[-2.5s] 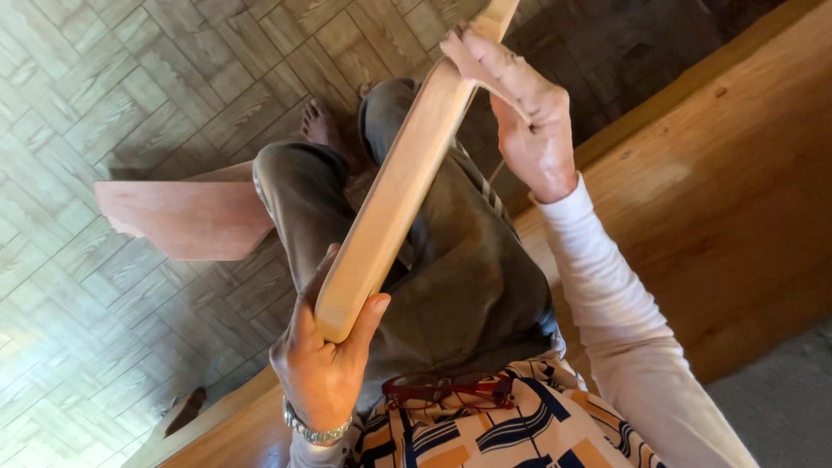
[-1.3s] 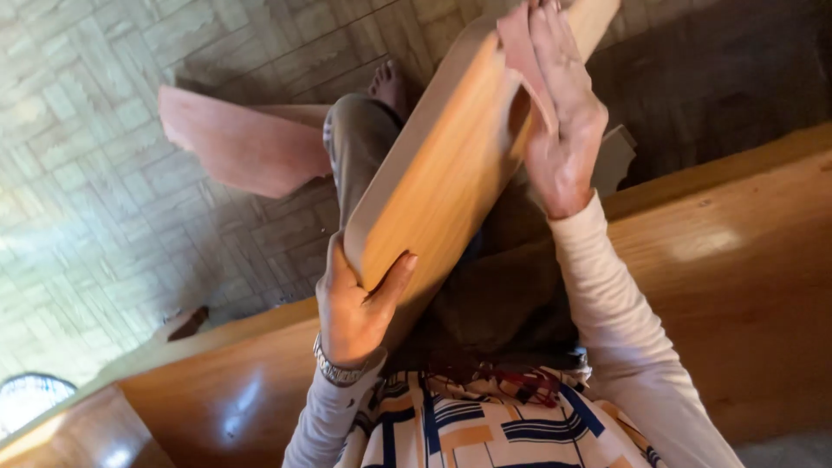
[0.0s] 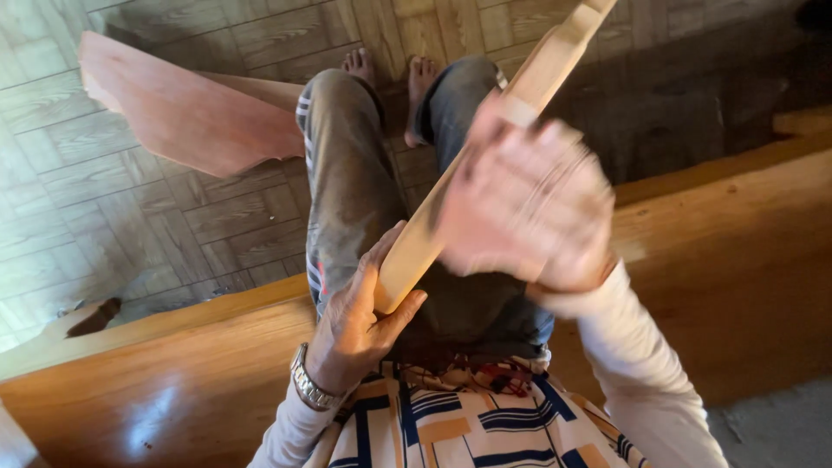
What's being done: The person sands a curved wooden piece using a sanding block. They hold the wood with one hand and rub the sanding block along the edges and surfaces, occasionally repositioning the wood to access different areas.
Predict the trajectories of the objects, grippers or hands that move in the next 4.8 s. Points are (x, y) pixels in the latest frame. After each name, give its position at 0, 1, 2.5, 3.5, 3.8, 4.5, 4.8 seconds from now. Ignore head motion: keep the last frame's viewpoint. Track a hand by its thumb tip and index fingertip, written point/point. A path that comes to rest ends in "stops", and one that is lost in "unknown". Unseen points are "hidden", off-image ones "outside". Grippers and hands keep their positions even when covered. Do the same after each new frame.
curved light wooden piece: (455, 189) (522, 162) (494, 155) (518, 180) (498, 171) (506, 185) (519, 188)
reddish sanding block: (487, 195) (504, 270) (530, 217) (604, 152) (534, 257) (571, 250) (600, 197)
left hand: (421, 295)/(399, 228) (434, 304)/(420, 241) (470, 267)/(452, 194) (491, 287)/(471, 207) (483, 289)/(474, 216) (477, 289)/(469, 217) (490, 297)/(480, 223)
right hand: (503, 212)/(505, 169) (482, 278)/(465, 252) (502, 219)/(512, 202) (610, 148)/(594, 130) (571, 224)/(555, 198) (522, 286)/(548, 237) (554, 257)/(584, 192)

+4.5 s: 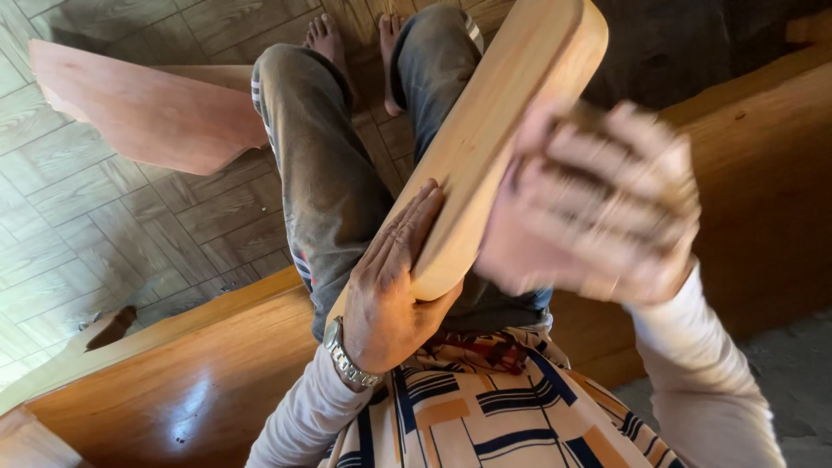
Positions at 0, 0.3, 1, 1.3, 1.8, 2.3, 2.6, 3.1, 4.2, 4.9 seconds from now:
curved light wooden piece: (474, 149) (489, 151) (562, 78) (595, 65) (559, 77) (515, 129) (510, 156) (490, 157) (515, 181) (469, 167)
reddish sanding block: (553, 214) (581, 149) (740, 73) (754, 71) (680, 141) (682, 83) (652, 39) (501, 311) (658, 77) (536, 237)
left hand: (459, 267)/(437, 192) (473, 274)/(449, 198) (528, 224)/(586, 141) (571, 210)/(583, 81) (551, 220)/(536, 97) (496, 278)/(453, 170) (465, 294)/(431, 218) (447, 299)/(416, 229) (485, 323)/(427, 235) (460, 306)/(375, 217)
right hand: (504, 260)/(524, 204) (536, 223)/(561, 147) (714, 85)/(725, 43) (728, 91)/(735, 61) (647, 189)/(694, 95) (649, 97)/(671, 25) (648, 47)/(653, 4) (486, 327)/(450, 300) (737, 100)/(632, 60) (502, 282)/(491, 224)

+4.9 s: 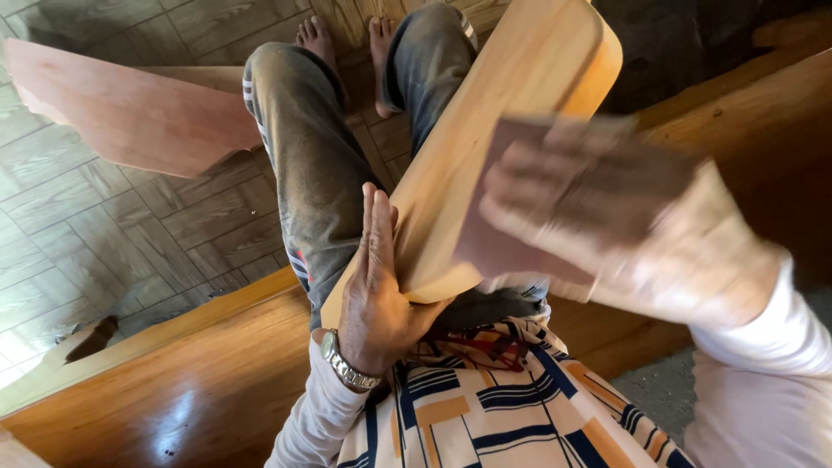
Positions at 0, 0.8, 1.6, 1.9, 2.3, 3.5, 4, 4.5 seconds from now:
curved light wooden piece: (468, 149) (439, 170) (403, 182) (424, 155) (499, 105) (529, 69) (588, 6) (579, 53)
reddish sanding block: (539, 208) (506, 182) (466, 107) (495, 88) (517, 107) (562, 105) (568, 137) (659, 55)
left hand: (461, 289)/(376, 199) (459, 282)/(368, 196) (415, 248)/(376, 162) (421, 236)/(392, 132) (495, 190)/(477, 44) (543, 143)/(546, 13) (543, 149)/(551, 38) (553, 175)/(553, 46)
right hand: (506, 257)/(498, 194) (480, 248)/(462, 189) (447, 175)/(468, 94) (482, 165)/(473, 93) (508, 155)/(513, 92) (561, 171)/(548, 91) (548, 159)/(554, 129) (636, 81)/(639, 3)

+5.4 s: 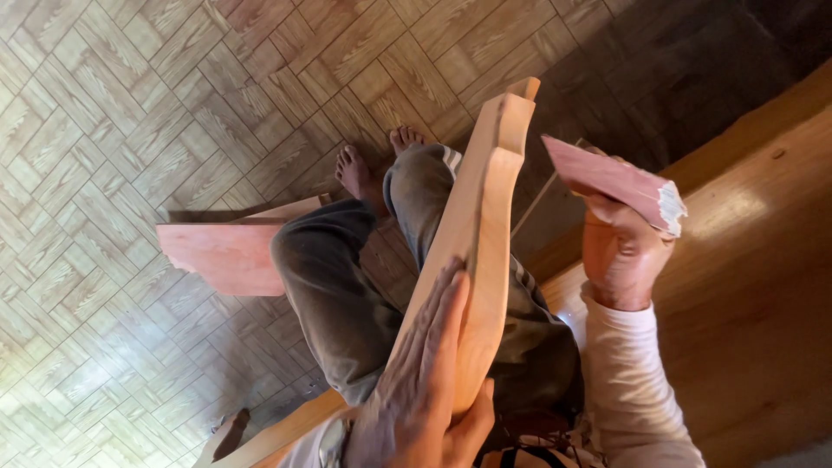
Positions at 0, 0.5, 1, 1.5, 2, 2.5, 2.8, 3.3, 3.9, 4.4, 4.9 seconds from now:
curved light wooden piece: (468, 260) (451, 284) (433, 287) (447, 322) (463, 317) (448, 311) (421, 306) (427, 318) (429, 318) (429, 318) (427, 336)
reddish sanding block: (614, 182) (550, 284) (515, 312) (614, 214) (533, 252) (559, 245) (533, 319) (489, 264) (496, 258) (512, 328) (495, 341)
left hand: (484, 383)/(464, 281) (474, 334)/(430, 209) (452, 336)/(413, 212) (497, 205)/(504, 231) (495, 149)/(531, 150) (480, 119)/(514, 167) (457, 110)/(494, 151) (463, 110)/(498, 132) (462, 110)/(500, 127) (465, 115)/(509, 165) (451, 132)/(497, 146)
right hand: (585, 204)/(574, 178) (561, 318)/(534, 258) (561, 347)/(504, 286) (597, 238)/(588, 204) (571, 291)/(538, 234) (581, 286)/(549, 226) (581, 359)/(516, 298) (488, 310)/(474, 250) (497, 296)/(476, 235) (537, 348)/(480, 305) (517, 395)/(478, 312)

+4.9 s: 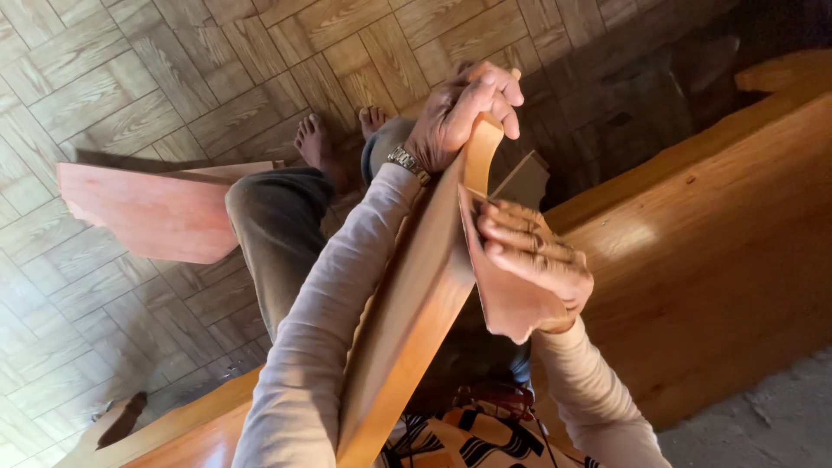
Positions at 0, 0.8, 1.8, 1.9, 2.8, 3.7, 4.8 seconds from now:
curved light wooden piece: (422, 279) (408, 286) (407, 274) (409, 273) (409, 282) (413, 282) (398, 280)
reddish sanding block: (507, 273) (482, 287) (523, 195) (553, 192) (493, 224) (504, 295) (449, 238)
left hand: (488, 78)/(517, 106) (471, 83)/(499, 109) (464, 115)/(487, 136) (470, 116)/(491, 136) (479, 114)/(494, 132) (471, 105)/(488, 137) (447, 144)/(465, 133)
right hand: (525, 320)/(491, 247) (495, 324)/(475, 260) (544, 243)/(516, 184) (535, 221)/(541, 182) (497, 280)/(479, 215) (520, 337)/(487, 262) (450, 293)/(456, 214)

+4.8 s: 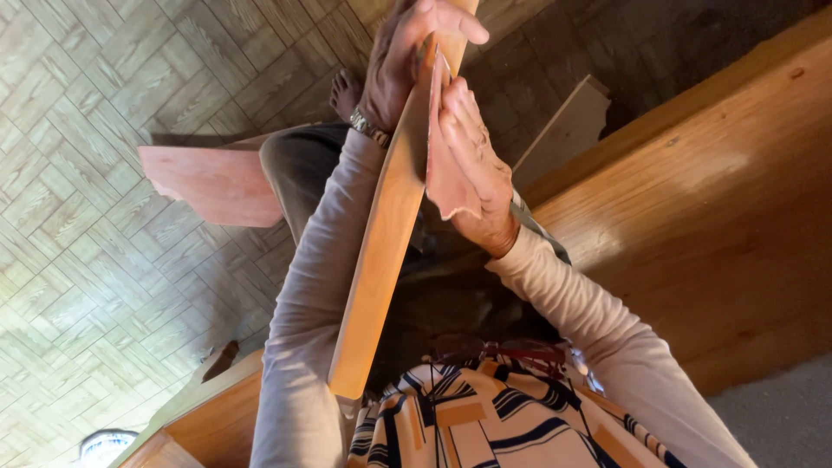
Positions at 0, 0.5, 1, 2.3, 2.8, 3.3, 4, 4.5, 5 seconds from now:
curved light wooden piece: (397, 202) (407, 171) (439, 170) (488, 170) (385, 187) (308, 199) (402, 160) (405, 159) (406, 147)
reddish sanding block: (445, 149) (543, 94) (540, 66) hidden (367, 97) (620, 106) outside (615, 45) (543, 118)
left hand: (427, 35)/(454, 24) (355, 102)/(431, 72) (486, 280)/(478, 286) outside/(501, 325) unknown
right hand: (450, 211)/(449, 121) (510, 122)/(529, 81) (510, 87)/(464, 90) (386, 125)/(367, 137) (394, 168)/(368, 135) (587, 131)/(600, 72) outside unknown

